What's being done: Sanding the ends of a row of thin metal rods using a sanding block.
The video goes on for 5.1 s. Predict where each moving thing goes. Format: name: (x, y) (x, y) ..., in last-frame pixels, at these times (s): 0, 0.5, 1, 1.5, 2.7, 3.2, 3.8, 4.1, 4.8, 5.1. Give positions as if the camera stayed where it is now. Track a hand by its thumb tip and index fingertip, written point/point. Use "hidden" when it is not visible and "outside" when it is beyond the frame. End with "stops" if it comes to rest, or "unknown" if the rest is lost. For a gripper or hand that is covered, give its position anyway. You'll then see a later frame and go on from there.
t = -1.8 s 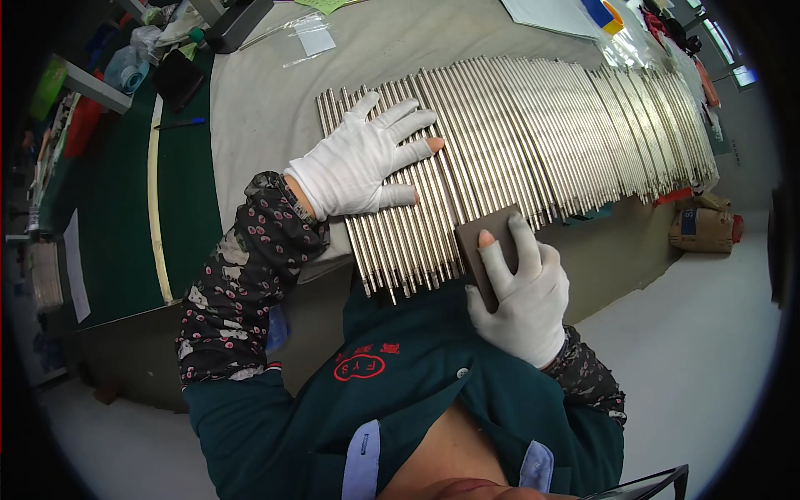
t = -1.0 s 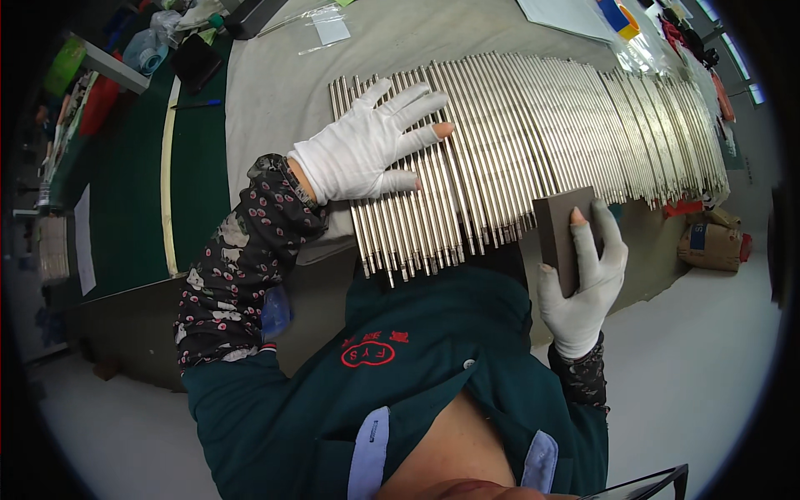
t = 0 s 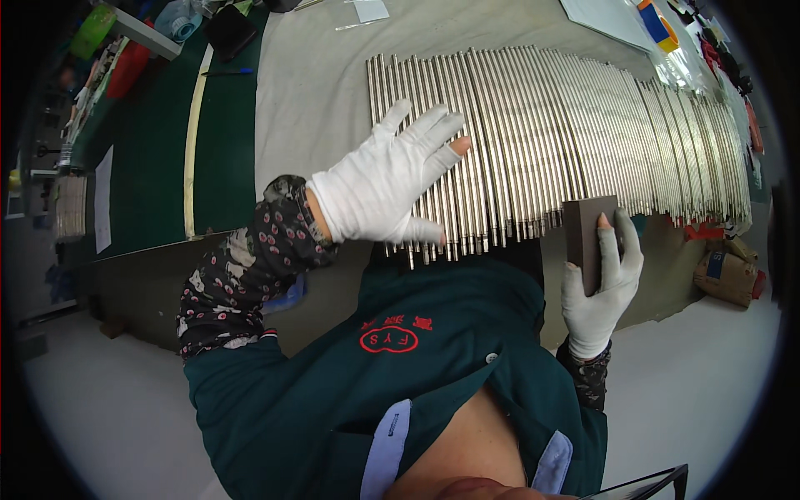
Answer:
dark brown sanding block: (591, 241) (584, 232) (571, 239) (523, 258) (643, 241) (655, 231) (696, 253) (693, 257) (697, 267) (692, 274)
row of thin metal rods: (472, 152) (470, 149) (472, 151) hidden (472, 150) (482, 152) (522, 150) (541, 147) (575, 154) (576, 156)
left hand: (437, 241)/(475, 143) (450, 273)/(464, 165) (445, 236)/(481, 156) unknown
right hand: (567, 261)/(601, 216) (563, 256)/(598, 209) (550, 267)/(585, 216) (506, 293)/(528, 239) (622, 257)/(656, 224) (635, 246)/(669, 214) (678, 256)/(708, 246) (679, 261)/(708, 250) (686, 271)/(712, 264) (680, 275)/(705, 269)

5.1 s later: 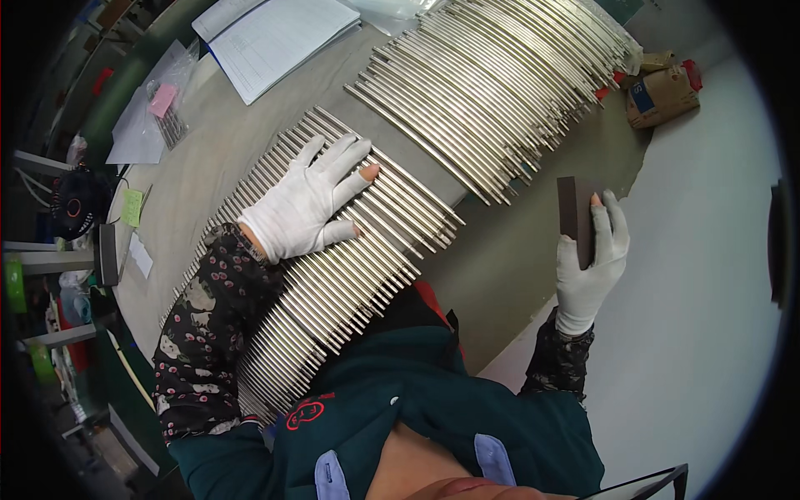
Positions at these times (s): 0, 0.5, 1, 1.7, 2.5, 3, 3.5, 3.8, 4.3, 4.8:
dark brown sanding block: (579, 220) (542, 236) (469, 253) (529, 255) (506, 223) (494, 215) (512, 224) (548, 216) (434, 293) (461, 253)
row of thin metal rods: (331, 250) (318, 267) (316, 256) (310, 250) (335, 248) (332, 251) (325, 247) (330, 241) (328, 247) (320, 248)
left hand: (362, 231)/(380, 160) (351, 186)/(358, 131) (314, 145)/(318, 110) (435, 182)/(447, 123) (353, 132)/(347, 93) (353, 138)/(351, 92) (380, 170)/(383, 115) (388, 164)/(392, 112) (382, 168)/(385, 119) (382, 163)/(384, 117)
right hand: (561, 235)/(594, 201) (532, 261)/(559, 211) (473, 282)/(480, 230) (515, 272)/(543, 232) (496, 244)/(520, 199) (484, 228)/(512, 194) (494, 244)/(531, 196) (531, 233)/(564, 193) (456, 310)/(444, 265) (473, 278)/(469, 228)

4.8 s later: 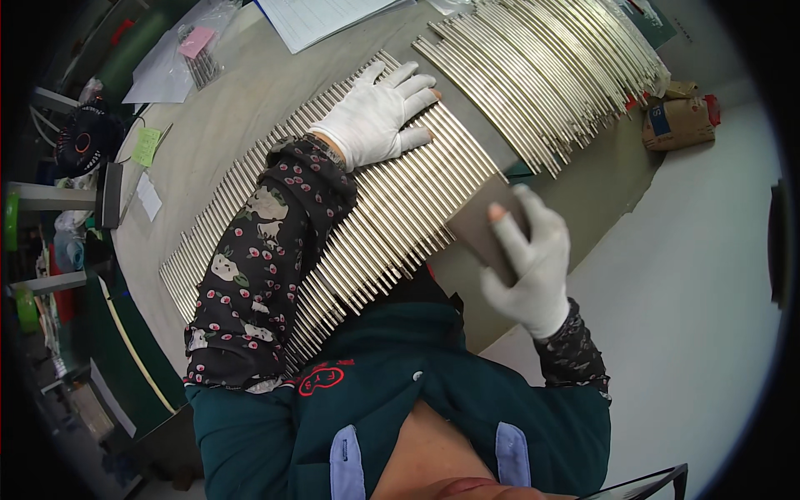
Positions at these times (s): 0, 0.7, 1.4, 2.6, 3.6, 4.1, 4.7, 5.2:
dark brown sanding block: (491, 227) (495, 260) (482, 263) (471, 263) (481, 247) (466, 253) (411, 231) (460, 271)
row of thin metal rods: (345, 206) (336, 215) (329, 224) (322, 229) (313, 234) (315, 231) (308, 230) (308, 234)
left hand: (422, 131)/(429, 88) (312, 119)/(313, 75) (331, 196)/(340, 131) (330, 205)/(336, 138) (320, 238)/(330, 159) (332, 238)/(349, 169) stops
right hand: (497, 255)/(505, 203) (494, 292)/(502, 243) (483, 292)/(486, 241) (471, 295)/(465, 247) (475, 277)/(484, 230) (461, 283)/(465, 236) (415, 269)/(404, 219) (461, 301)/(452, 253)

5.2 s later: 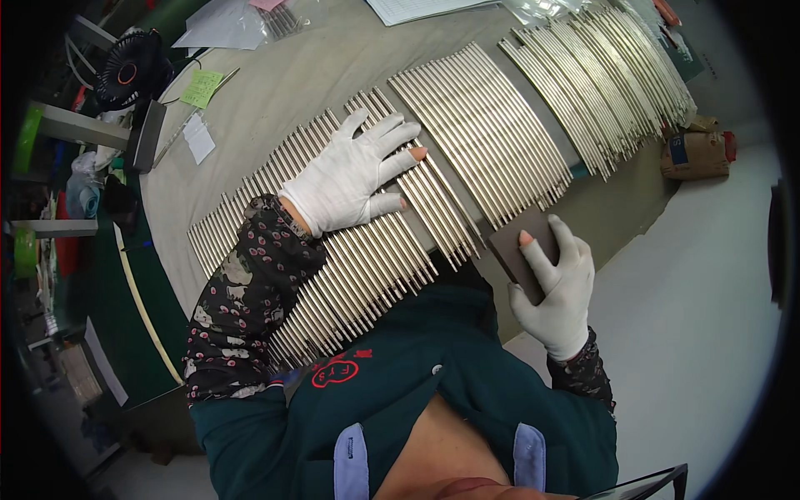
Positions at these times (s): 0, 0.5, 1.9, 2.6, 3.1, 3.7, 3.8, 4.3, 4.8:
dark brown sanding block: (524, 252) (509, 251) (490, 248) (497, 270) (539, 261) (555, 252) (550, 251) (545, 243) (564, 234)
row of thin metal rods: (381, 200) (382, 205) hidden (388, 192) (411, 184) (408, 188) (410, 187) (395, 193) (397, 194)
right hand: (518, 283)/(522, 234) (502, 286)/(509, 234) (479, 278)/(483, 229) (488, 305)/(495, 259) (528, 296)/(540, 251) (549, 281)/(560, 238) (544, 283)/(553, 239) (539, 278)/(548, 230) (554, 270)/(566, 221)

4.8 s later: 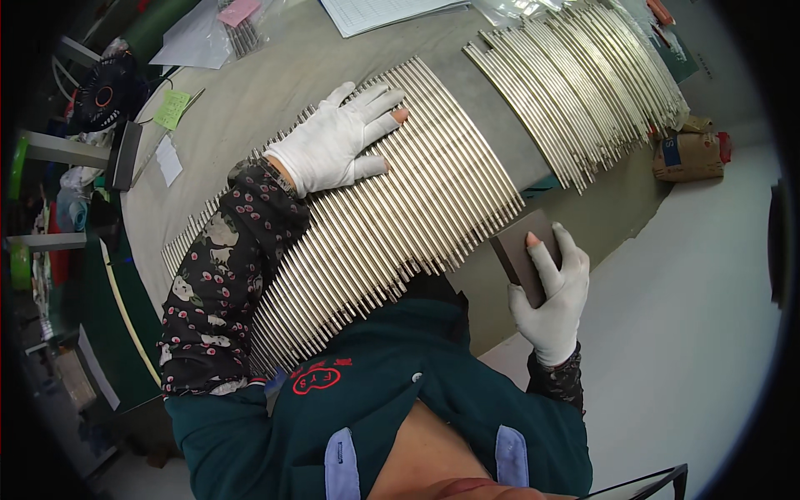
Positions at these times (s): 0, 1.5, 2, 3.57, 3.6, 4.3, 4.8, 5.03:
dark brown sanding block: (528, 254) (496, 226) (489, 223) (450, 124) stops
row of thin metal rods: (354, 210) (337, 209) (339, 206) (342, 204) (342, 208) (343, 200) stops
single thin metal rod: hidden hidden hidden hidden hidden (250, 263) (241, 261) (230, 257)
left hand: (384, 166)/(408, 109) (261, 201)/(252, 147) (268, 203)/(257, 149) (325, 353)/(308, 304) (323, 354)/(306, 304) (216, 200)/(213, 186) (208, 194)/(203, 186) (178, 181)/(187, 163)
right hand: (518, 289)/(530, 240) (488, 253)/(495, 206) (480, 253)/(482, 207) (309, 473)/outside (309, 447)/(248, 482) (304, 328)/(299, 325) (296, 333)/(299, 330) (300, 334)/(308, 334)

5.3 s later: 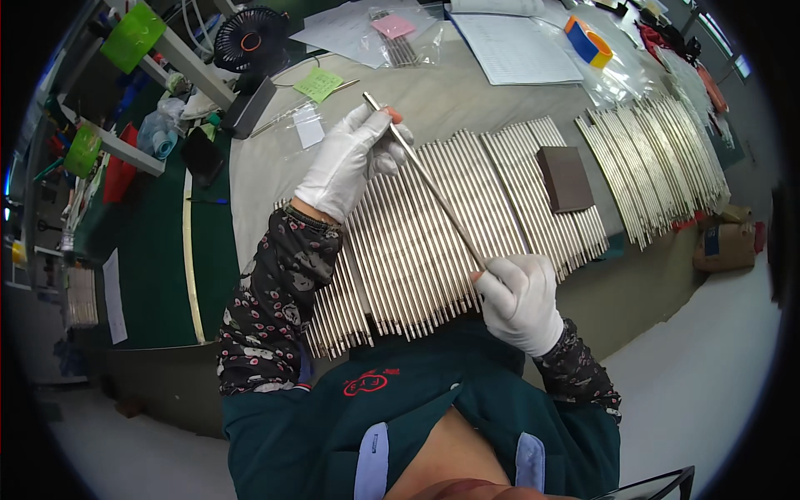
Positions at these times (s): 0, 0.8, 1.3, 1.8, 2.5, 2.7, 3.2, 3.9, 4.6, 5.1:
dark brown sanding block: (565, 179) (572, 174) (635, 198) (637, 191) (609, 186) (627, 181) (625, 184) (623, 166) (595, 163) (600, 155)
single thin metal rod: (431, 185) (532, 175) (572, 173) stops
left hand: (383, 108)/(403, 117) (503, 89)/(505, 99) (546, 113)/(547, 119) (547, 121)/(545, 126) (550, 122)/(545, 124) (549, 124)/(545, 127) stops
right hand: (483, 282)/(481, 279) (572, 208)/(599, 171) (627, 224)/(652, 196) (615, 210)/(640, 179) (601, 207)/(614, 171) (605, 204)/(619, 170) (608, 206)/(619, 172) (601, 189)/(613, 154) (586, 192)/(592, 154) (586, 181)/(594, 145)

